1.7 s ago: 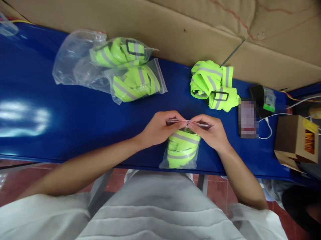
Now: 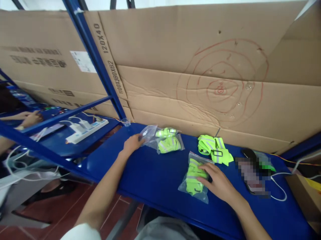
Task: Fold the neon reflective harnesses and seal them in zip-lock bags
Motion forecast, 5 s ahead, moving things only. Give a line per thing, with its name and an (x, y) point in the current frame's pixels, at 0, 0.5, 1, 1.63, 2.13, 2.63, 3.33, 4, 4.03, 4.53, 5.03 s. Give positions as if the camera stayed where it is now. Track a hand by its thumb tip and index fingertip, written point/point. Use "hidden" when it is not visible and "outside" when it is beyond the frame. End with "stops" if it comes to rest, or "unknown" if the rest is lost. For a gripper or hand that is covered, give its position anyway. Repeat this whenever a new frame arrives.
neon harness in zip-lock bag: (196, 177) (176, 153) (177, 147) stops
empty clear zip-lock bag: (148, 135) (157, 138) (191, 155) (193, 168) (176, 180) stops
empty clear zip-lock bag: (148, 140) (148, 140) (148, 140) (148, 140) (146, 139) (156, 122) (184, 137) (133, 139) (133, 139) (127, 146) (128, 143)
left hand: (147, 138)/(143, 135) (154, 149)/(154, 146) (178, 154)/(185, 154) (196, 178)/(198, 157) (143, 140)/(140, 140) (155, 143)/(149, 141) (176, 144)/(170, 138) (131, 150)/(126, 146) (132, 150)/(126, 146) (120, 153)/(118, 151) (120, 150)/(115, 146)
right hand: (199, 177)/(198, 168) (172, 153)/(178, 144) (207, 154)/(203, 160) (199, 164)/(201, 165) (207, 157)/(206, 155) (207, 160)/(200, 158) (207, 158)/(201, 158) (196, 169)/(192, 170) (196, 169)/(193, 170) (196, 169)/(193, 170) (203, 155)/(202, 147)

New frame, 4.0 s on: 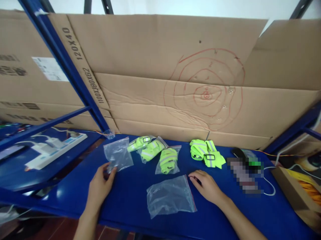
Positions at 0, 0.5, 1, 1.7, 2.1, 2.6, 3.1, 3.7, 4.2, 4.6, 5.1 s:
empty clear zip-lock bag: (171, 196) (171, 196) (171, 196) (172, 193) (175, 190) (176, 186) stops
empty clear zip-lock bag: (118, 154) (111, 163) stops
neon reflective harness: (199, 149) (199, 149) (199, 148) (199, 148) (197, 145) (189, 165) (185, 167) (181, 167) (185, 171) (188, 168) (189, 169)
left hand: (117, 169)/(110, 164) (102, 174)/(100, 172) (102, 170)/(96, 167) (185, 212)/(191, 197) (187, 180)/(188, 171) (188, 170)/(183, 158) unknown
right hand: (191, 178)/(188, 179) (191, 179)/(188, 179) (196, 161)/(194, 154) (193, 158)/(193, 141) (201, 146)/(203, 138) (193, 172)/(196, 158) (188, 179)/(190, 162) (199, 168)/(194, 163) (193, 173)/(192, 160) (188, 175)/(195, 154) (192, 172)/(197, 156)

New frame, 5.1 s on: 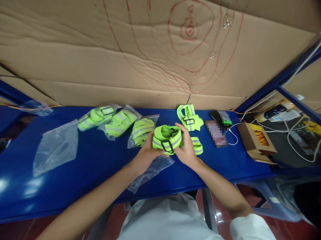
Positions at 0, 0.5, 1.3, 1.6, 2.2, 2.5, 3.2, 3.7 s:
neon reflective harness: (168, 139) (169, 138) (167, 146) (170, 147) (173, 142) (170, 161) (167, 169) (170, 172)
left hand: (169, 150)/(162, 131) (161, 137)/(160, 133) (153, 130)/(169, 133) (152, 129)/(164, 135) (159, 133)/(159, 134) (170, 153)/(175, 144) (166, 146)/(170, 141) (168, 148)/(170, 140)
right hand: (172, 142)/(177, 124) (178, 135)/(179, 124) (170, 143)/(165, 136) (172, 143)/(169, 140) (184, 137)/(182, 123) (174, 144)/(170, 136) (172, 143)/(166, 130) (175, 142)/(169, 133)

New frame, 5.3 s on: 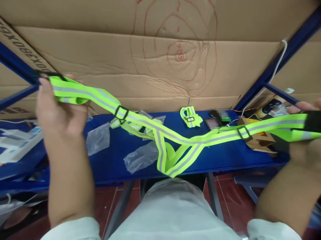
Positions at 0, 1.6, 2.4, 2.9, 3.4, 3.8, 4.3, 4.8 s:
neon reflective harness: (176, 143) hidden hidden hidden (180, 177) (181, 177) (181, 160) (186, 172)

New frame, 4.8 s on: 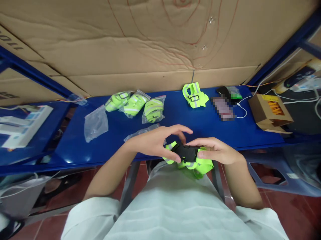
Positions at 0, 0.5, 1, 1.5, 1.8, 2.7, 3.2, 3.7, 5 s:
neon reflective harness: (190, 157) (195, 150) (184, 142) (191, 146) (189, 142) (183, 135) (181, 132) (177, 131) (180, 128)
left hand: (179, 164)/(192, 136) (185, 169)/(191, 131) (181, 126)/(180, 135) (186, 134)/(191, 141) (183, 135)/(189, 145) (191, 137)/(190, 131) (186, 132)/(187, 134) (183, 129)/(186, 132) (186, 131)/(189, 131)
right hand: (196, 155)/(185, 146) (205, 135)/(196, 133) (197, 138)/(189, 130) (202, 130)/(198, 138) (197, 133)/(189, 130) (185, 112)/(192, 119) (177, 113)/(177, 118) (179, 130)/(173, 114) (184, 114)/(185, 117)

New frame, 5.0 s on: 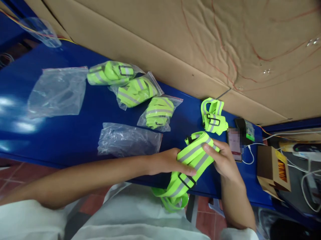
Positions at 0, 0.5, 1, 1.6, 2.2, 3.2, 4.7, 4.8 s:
neon reflective harness: (190, 163) (193, 161) (187, 166) (181, 164) (193, 160) (192, 154) (208, 153) (216, 152)
left hand: (199, 180)/(198, 172) (197, 182)/(194, 181) (192, 184)/(189, 179) (192, 176)/(190, 170) (200, 172)/(189, 172) (198, 163)/(195, 157) (193, 185)/(196, 167) (197, 181)/(199, 163)
right hand: (203, 147)/(199, 148) (206, 143)/(200, 141) (195, 144)/(189, 137) (181, 163)/(182, 143) (198, 155)/(201, 141) (212, 135)/(213, 128) (239, 131)/(223, 128) (250, 132)/(234, 126)

